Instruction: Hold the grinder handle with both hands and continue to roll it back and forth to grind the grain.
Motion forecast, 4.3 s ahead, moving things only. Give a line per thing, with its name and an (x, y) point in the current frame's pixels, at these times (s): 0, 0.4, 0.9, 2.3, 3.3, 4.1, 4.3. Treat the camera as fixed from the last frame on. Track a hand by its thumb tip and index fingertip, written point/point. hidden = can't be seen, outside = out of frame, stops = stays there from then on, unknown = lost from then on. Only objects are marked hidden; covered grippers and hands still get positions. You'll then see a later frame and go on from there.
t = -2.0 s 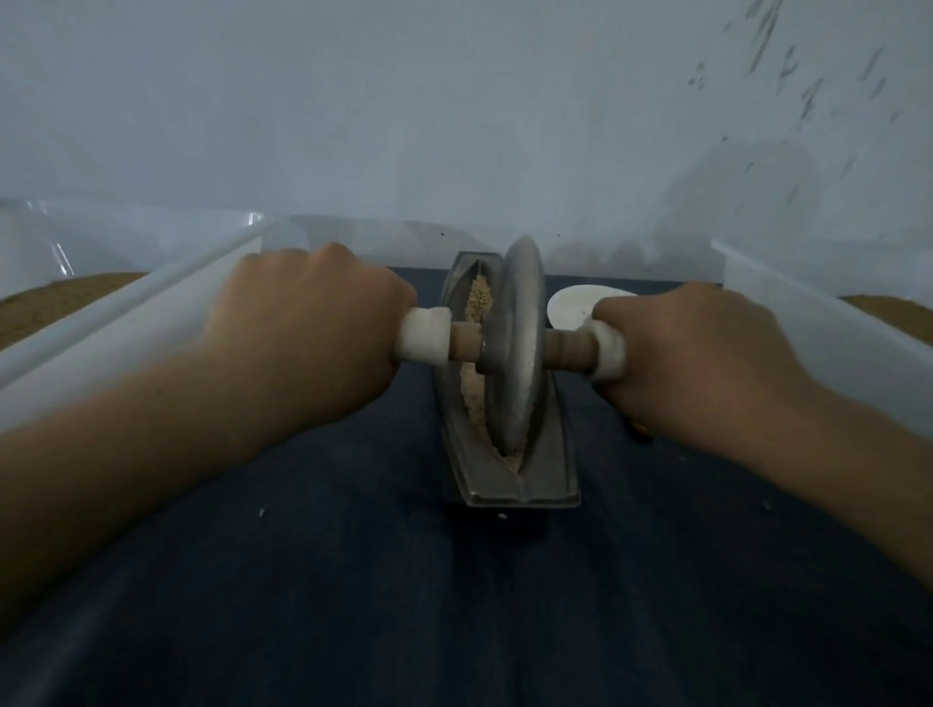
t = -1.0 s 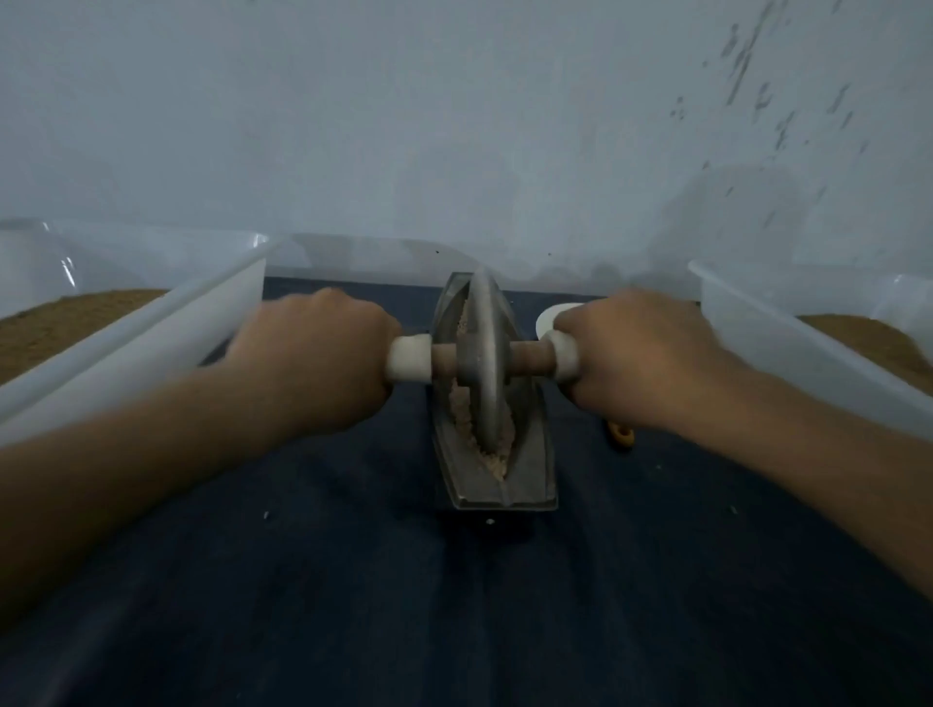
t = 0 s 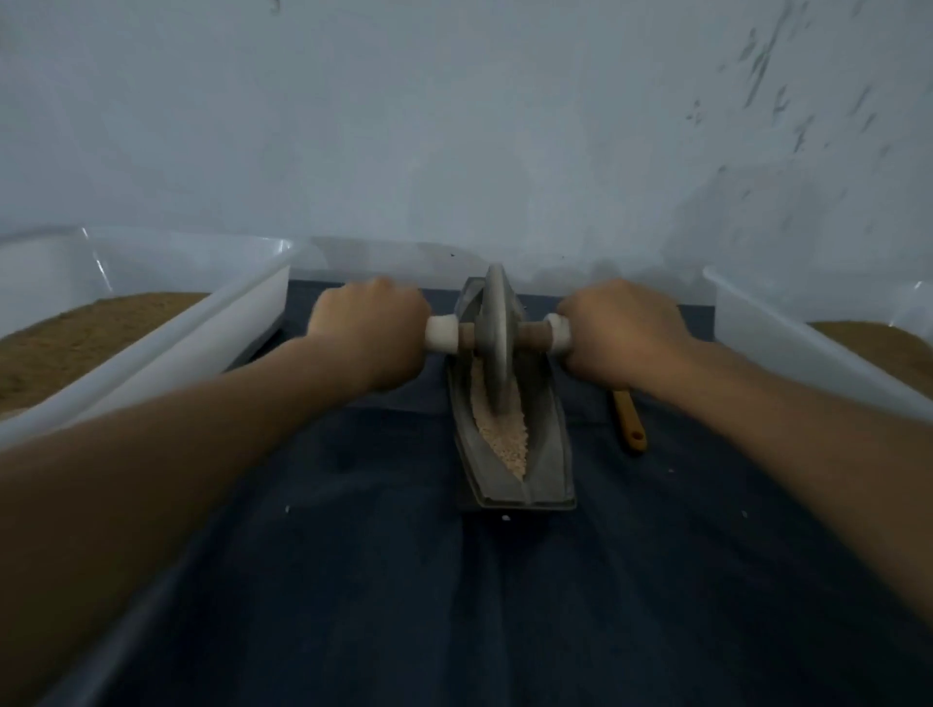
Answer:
metal grinding wheel with taped wooden handles: (496, 335) (489, 310) (502, 314) (516, 371) (499, 341) (503, 351) (488, 304)
left hand: (410, 342)/(405, 339) (416, 319)/(411, 320) (417, 317)/(418, 312) (393, 384)/(385, 372) (417, 339)/(411, 338) (419, 346)/(407, 348) (433, 314)/(423, 312)
right hand: (569, 351)/(579, 350) (560, 317)/(561, 310) (551, 333)/(563, 327) (602, 381)/(621, 374) (576, 344)/(582, 343) (586, 352)/(590, 349) (555, 309)/(552, 297)

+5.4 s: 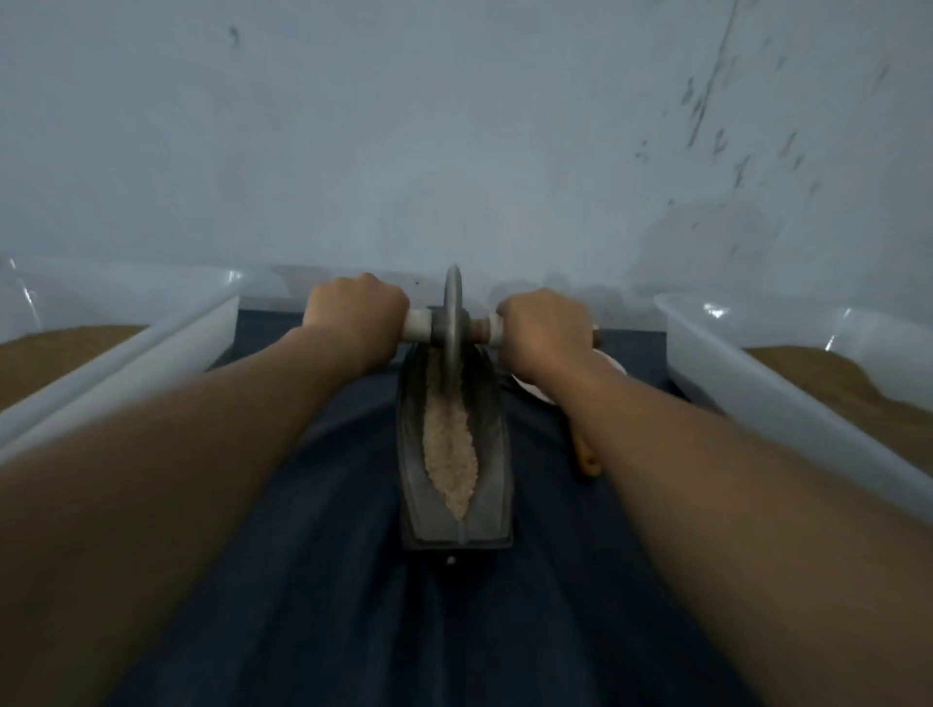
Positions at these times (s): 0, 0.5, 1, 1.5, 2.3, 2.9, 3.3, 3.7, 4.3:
metal grinding wheel with taped wooden handles: (453, 328) (441, 332) (454, 356) (447, 353) (449, 374) (453, 392) (434, 339) (450, 355) (460, 342)
left hand: (382, 337)/(384, 330) (372, 343)/(373, 341) (359, 350)/(362, 348) (352, 360)/(353, 361) (353, 381)/(356, 375) (348, 397)/(342, 397) (368, 356)/(367, 354) (363, 363)/(364, 359) (369, 335)/(376, 334)
right hand: (505, 348)/(507, 343) (518, 336)/(511, 328) (521, 367)/(521, 360) (524, 366)/(523, 359) (525, 373)/(531, 372) (537, 400)/(542, 395) (509, 332)/(505, 324) (517, 361)/(525, 357) (520, 358)/(525, 351)

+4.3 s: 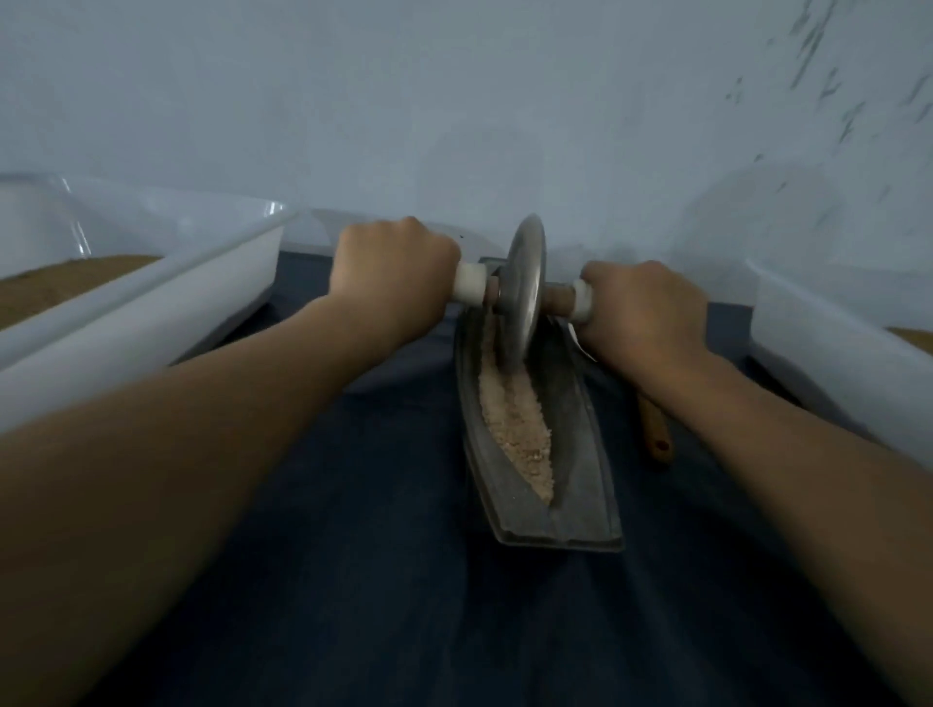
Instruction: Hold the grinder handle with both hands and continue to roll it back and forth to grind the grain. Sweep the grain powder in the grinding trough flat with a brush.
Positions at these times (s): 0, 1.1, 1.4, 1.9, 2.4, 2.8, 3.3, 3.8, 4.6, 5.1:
metal grinding wheel with taped wooden handles: (520, 292) (428, 236) (413, 231) (393, 219) stops
small orange-handled brush: (652, 421) (643, 239) (559, 13) (567, 213) (568, 202) (544, 255) (545, 255) (542, 266) (561, 271) (589, 278)
left hand: (421, 277)/(427, 276) (402, 308)/(391, 311) (399, 311)/(386, 312) stops
right hand: (586, 315)/(592, 307) (654, 285)/(640, 271) (582, 149)/(579, 142) (551, 230)/(542, 225) (558, 206)/(546, 214) (534, 252)/(531, 256) (535, 235)/(533, 248) (531, 248)/(526, 258) unknown

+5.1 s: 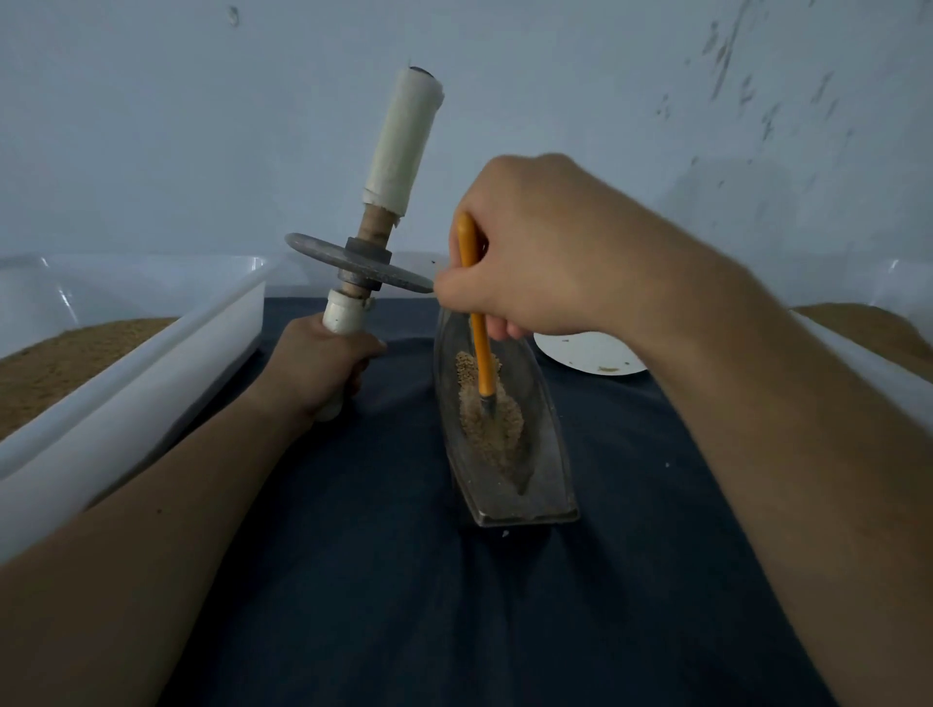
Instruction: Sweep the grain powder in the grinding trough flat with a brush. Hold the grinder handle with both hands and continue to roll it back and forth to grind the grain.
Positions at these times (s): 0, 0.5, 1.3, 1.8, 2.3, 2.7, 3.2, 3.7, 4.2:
metal grinding wheel with taped wooden handles: (362, 262) (364, 262) (369, 262) (375, 265) (377, 266) (379, 267) (380, 267) (385, 270) (394, 274)
small orange-handled brush: (481, 346) (502, 357) (470, 329) (504, 312) (497, 294) (512, 303) (530, 277) (638, 273) (632, 375)
right hand: (433, 259)/(472, 272) (438, 258)/(477, 274) (440, 251)/(470, 266) (507, 225)/(520, 253) (511, 231)/(520, 261) (527, 230)/(536, 258) (561, 199)/(554, 236) (665, 236)/(658, 259) (637, 409)/(613, 356)

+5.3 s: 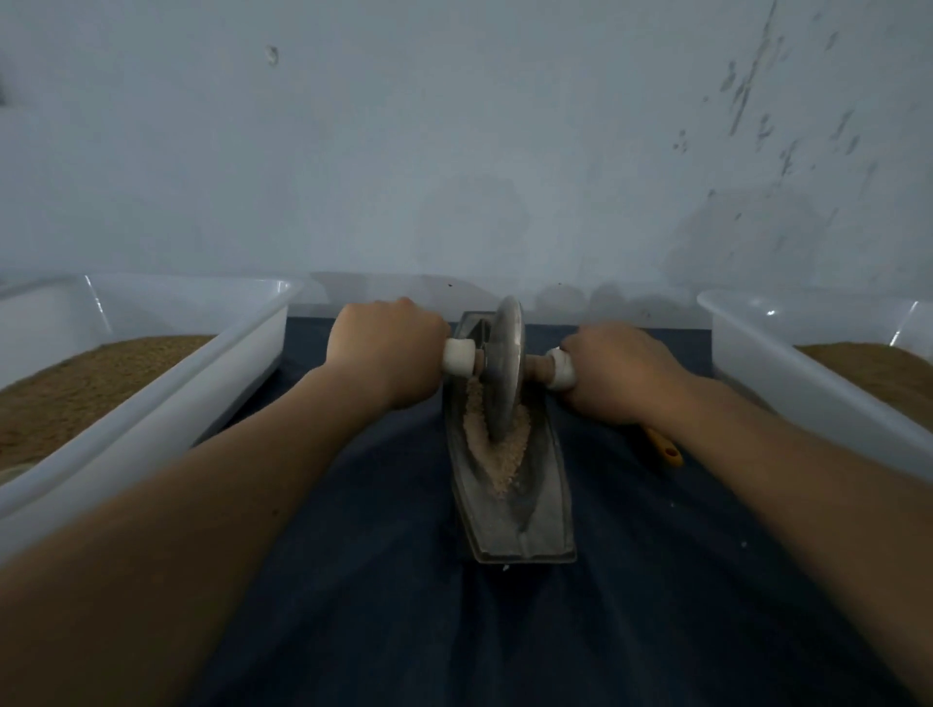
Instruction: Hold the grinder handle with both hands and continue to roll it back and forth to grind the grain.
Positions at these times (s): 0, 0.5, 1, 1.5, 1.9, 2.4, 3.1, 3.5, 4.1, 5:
metal grinding wheel with taped wooden handles: (504, 366) (514, 351) (505, 385) (513, 402) (503, 353) (493, 344) (500, 372) (497, 355) (505, 351) (501, 383)
left hand: (426, 356)/(428, 351) (413, 350)/(414, 347) (415, 384)/(407, 383) (416, 400)/(416, 391) (433, 349)/(430, 346) (434, 342)/(432, 339) (429, 392)/(426, 380) (432, 350)/(429, 347) (433, 340)/(431, 339) (421, 401)/(412, 386)
right hand: (556, 390)/(575, 385) (583, 367)/(604, 365) (570, 393)/(583, 391) (592, 423)/(609, 412) (549, 374)/(564, 375) (541, 358)/(556, 356) (554, 378)/(579, 378) (539, 367)/(563, 367) (545, 374)/(563, 371) (580, 420)/(562, 364)

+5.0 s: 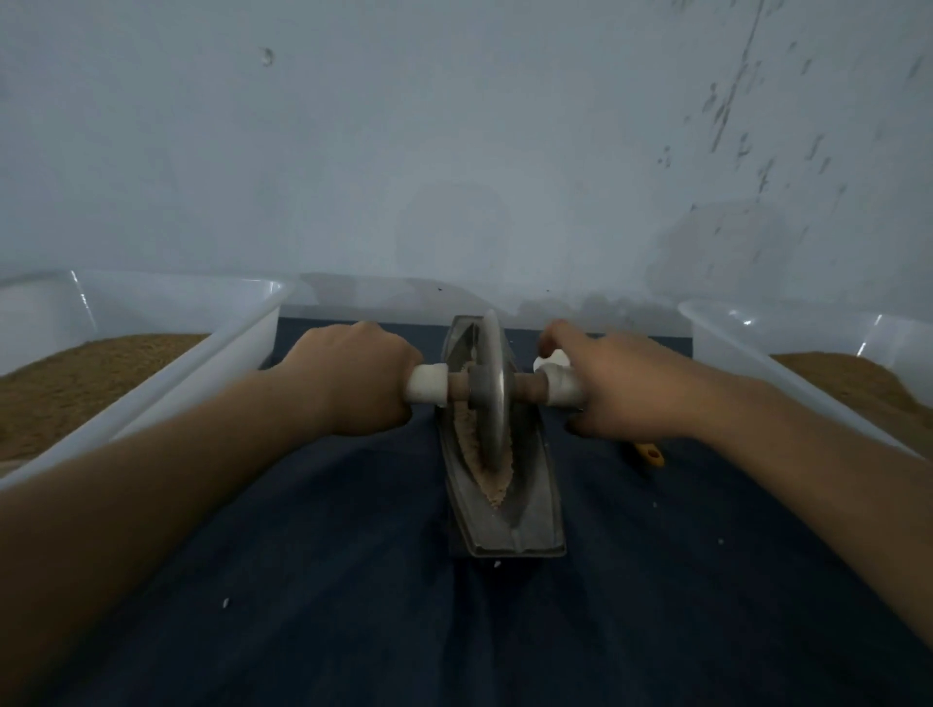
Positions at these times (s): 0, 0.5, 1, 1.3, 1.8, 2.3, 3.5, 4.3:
metal grinding wheel with taped wooden handles: (491, 386) (482, 365) (492, 357) (489, 405) (483, 402) (491, 381) (498, 399) (485, 364)
left hand: (413, 404)/(404, 388) (417, 382)/(411, 374) (422, 344)/(413, 338) (402, 415)/(389, 403) (397, 420)/(385, 414) (408, 378)/(400, 378) (400, 399)/(396, 389) (420, 361)/(411, 355)
right hand: (566, 423)/(550, 369) (534, 382)/(555, 382) (525, 372)/(551, 379) (568, 409)/(582, 406) (565, 402)/(574, 395) (552, 387)/(572, 387) (577, 411)/(598, 407) (548, 375)/(566, 378)

